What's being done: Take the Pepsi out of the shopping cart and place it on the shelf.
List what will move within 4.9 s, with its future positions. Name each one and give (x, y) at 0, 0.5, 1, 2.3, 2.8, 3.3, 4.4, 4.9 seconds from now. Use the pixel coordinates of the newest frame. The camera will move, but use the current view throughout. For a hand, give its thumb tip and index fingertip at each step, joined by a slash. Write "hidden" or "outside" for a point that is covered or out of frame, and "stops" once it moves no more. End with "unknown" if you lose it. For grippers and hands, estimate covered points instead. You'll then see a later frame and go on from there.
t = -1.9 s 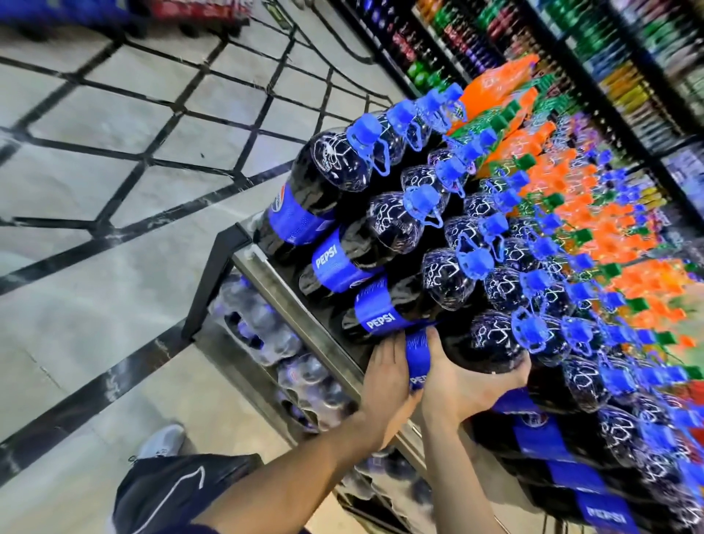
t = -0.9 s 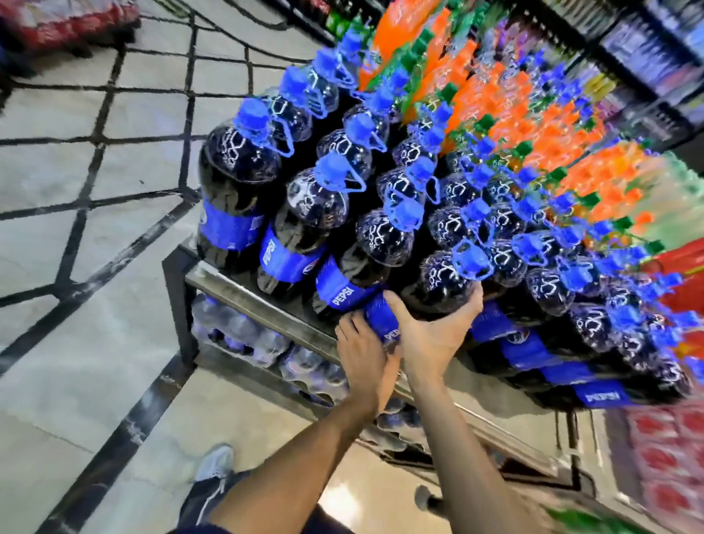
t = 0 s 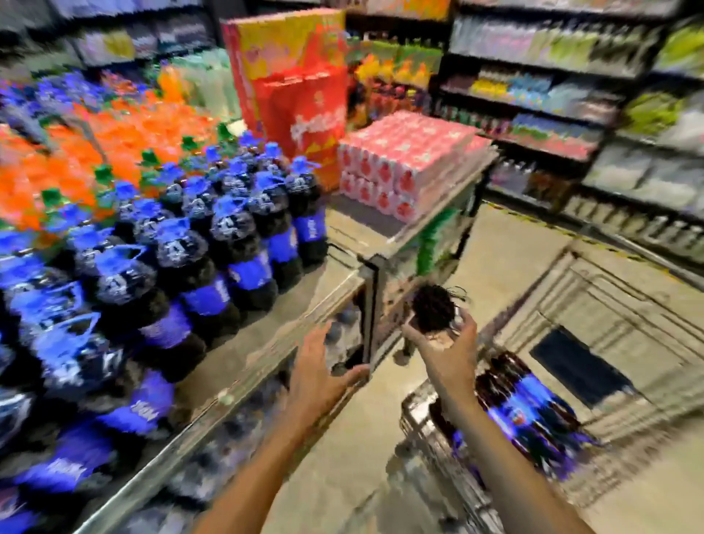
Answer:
large Pepsi bottle: (468, 443) (468, 443) (468, 443) (470, 447) (525, 406) (563, 315) (243, 310) (215, 321)
left hand: (371, 364)/(335, 328) (536, 376)/(514, 315) (532, 385)/(535, 345) (449, 454)/(463, 425) (512, 427)/(499, 390) (559, 356)/(519, 303) (278, 359)/(228, 340) (256, 355)/(203, 343)
right hand: (403, 324)/(457, 309) (569, 373)/(610, 385) (559, 372)/(598, 399) (496, 438)/(514, 496) (544, 390)/(597, 441) (586, 278)/(661, 300) (206, 294)/(266, 224) (174, 312)/(217, 241)

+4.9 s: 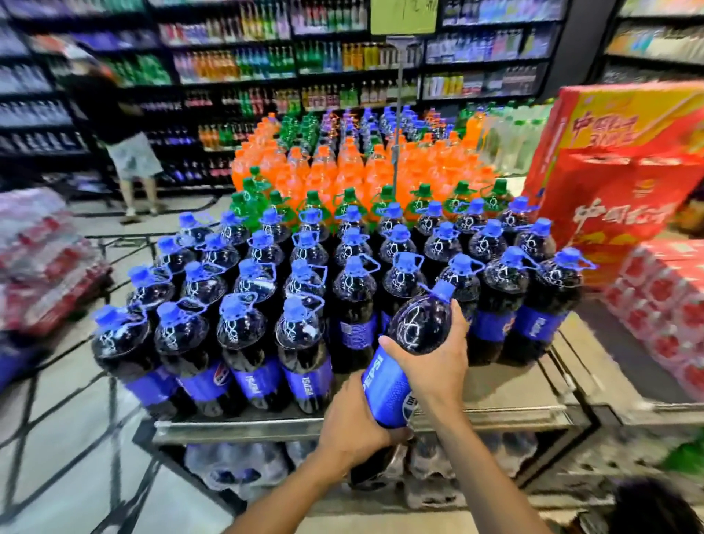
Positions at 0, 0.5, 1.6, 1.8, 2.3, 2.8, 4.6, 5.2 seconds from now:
large Pepsi bottle: (400, 370) (374, 346) (376, 345) (369, 345) (366, 345) (370, 345) (358, 357) (358, 357)
left hand: (414, 434)/(380, 379) (389, 399)/(359, 356) (384, 380)/(364, 352) (372, 378)/(352, 355) (368, 384)/(349, 354) (375, 386)/(349, 356) (411, 464)/(403, 447) outside
right hand: (378, 343)/(448, 302) (355, 325)/(421, 282) (353, 344)/(409, 303) (343, 354)/(395, 308) (340, 354)/(393, 309) (339, 353)/(392, 308) (420, 403)/(492, 372) outside

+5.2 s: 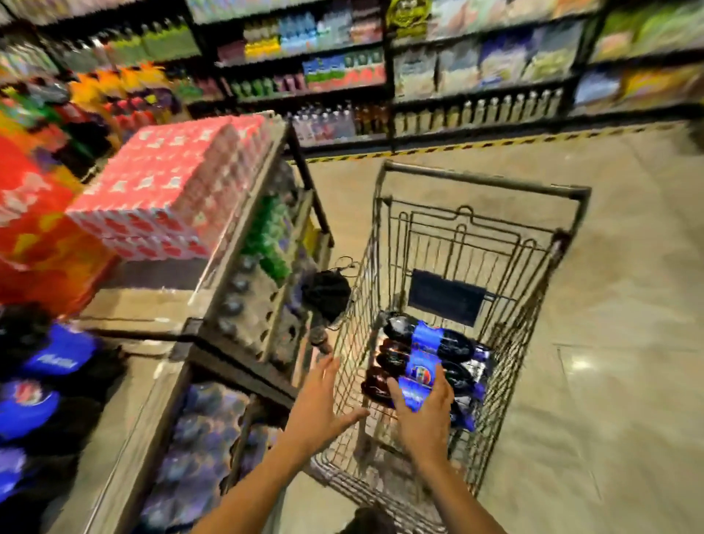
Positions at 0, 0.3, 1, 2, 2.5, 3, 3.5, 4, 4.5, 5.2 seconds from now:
large Pepsi bottle: (412, 396) (412, 396) (409, 394) (371, 348) (229, 460) outside outside outside outside outside
left hand: (371, 406)/(339, 357) (385, 392)/(377, 344) (380, 407)/(393, 366) (362, 418)/(338, 351) unknown
right hand: (389, 382)/(435, 367) (413, 379)/(448, 394) (425, 380)/(434, 413) (377, 314)/(434, 298) (176, 432)/(269, 324) outside outside outside outside outside

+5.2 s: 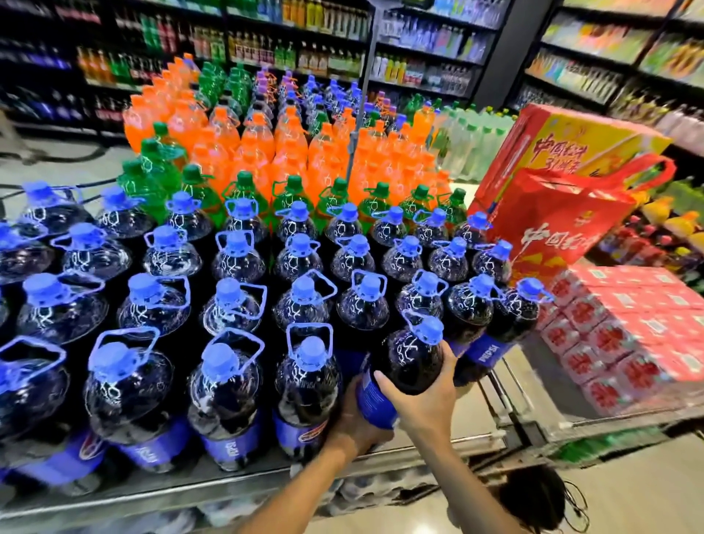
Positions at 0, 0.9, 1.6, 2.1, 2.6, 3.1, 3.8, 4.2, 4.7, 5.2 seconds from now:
left hand: (399, 436)/(366, 378) (394, 436)/(365, 386) (391, 430)/(353, 382) (401, 430)/(365, 388) (398, 431)/(359, 380) (407, 498)/(375, 424) outside outside outside outside
right hand: (375, 374)/(432, 337) (368, 408)/(418, 338) (368, 401)/(415, 348) (363, 386)/(424, 342) (365, 387)/(422, 345) (398, 416)/(466, 373) outside outside outside outside

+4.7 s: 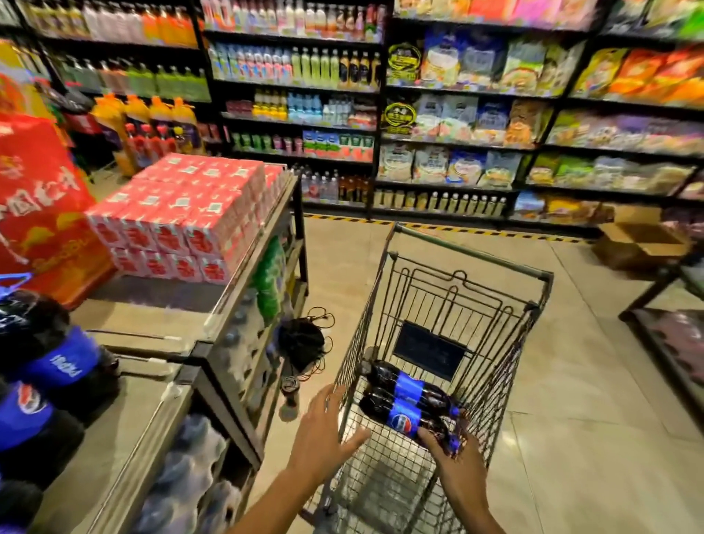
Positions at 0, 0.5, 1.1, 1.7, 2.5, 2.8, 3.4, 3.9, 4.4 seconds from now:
large Pepsi bottle: (404, 417) (404, 417) (405, 412) (406, 424) (421, 360) (415, 304) (339, 280) (212, 404) (83, 454)
left hand: (371, 427)/(339, 382) (384, 392)/(369, 360) (402, 408)/(393, 374) (375, 413)/(382, 389) (409, 385)/(396, 346) (412, 341)/(389, 310) (358, 331)/(310, 304) (249, 459)/(175, 425) (173, 501)/(61, 524)
right hand: (419, 425)/(447, 426) (411, 393)/(436, 416) (408, 403)/(427, 427) (420, 404)/(435, 440) (431, 331)/(475, 345) (422, 270)/(471, 275) (330, 240)/(382, 220) (163, 364)/(241, 289) outside/(91, 320)

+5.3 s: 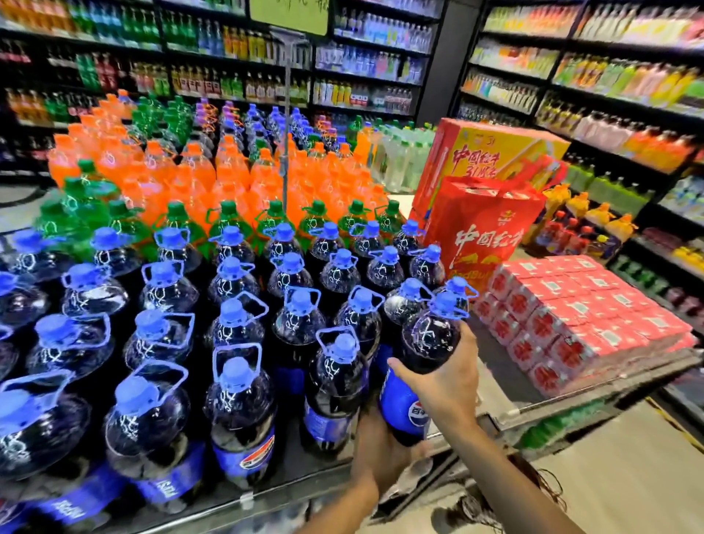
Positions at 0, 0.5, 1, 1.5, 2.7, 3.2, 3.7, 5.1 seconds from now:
large Pepsi bottle: (416, 374) (405, 365) (400, 372) (400, 379) (401, 388) (401, 388) hidden hidden
left hand: (432, 440)/(398, 391) (408, 415)/(376, 382) (394, 435)/(363, 398) (393, 431)/(357, 407) outside/(475, 497) outside outside outside
right hand: (390, 362)/(450, 322) (378, 370)/(436, 329) (376, 383)/(430, 338) (375, 394)/(424, 343) outside outside outside outside

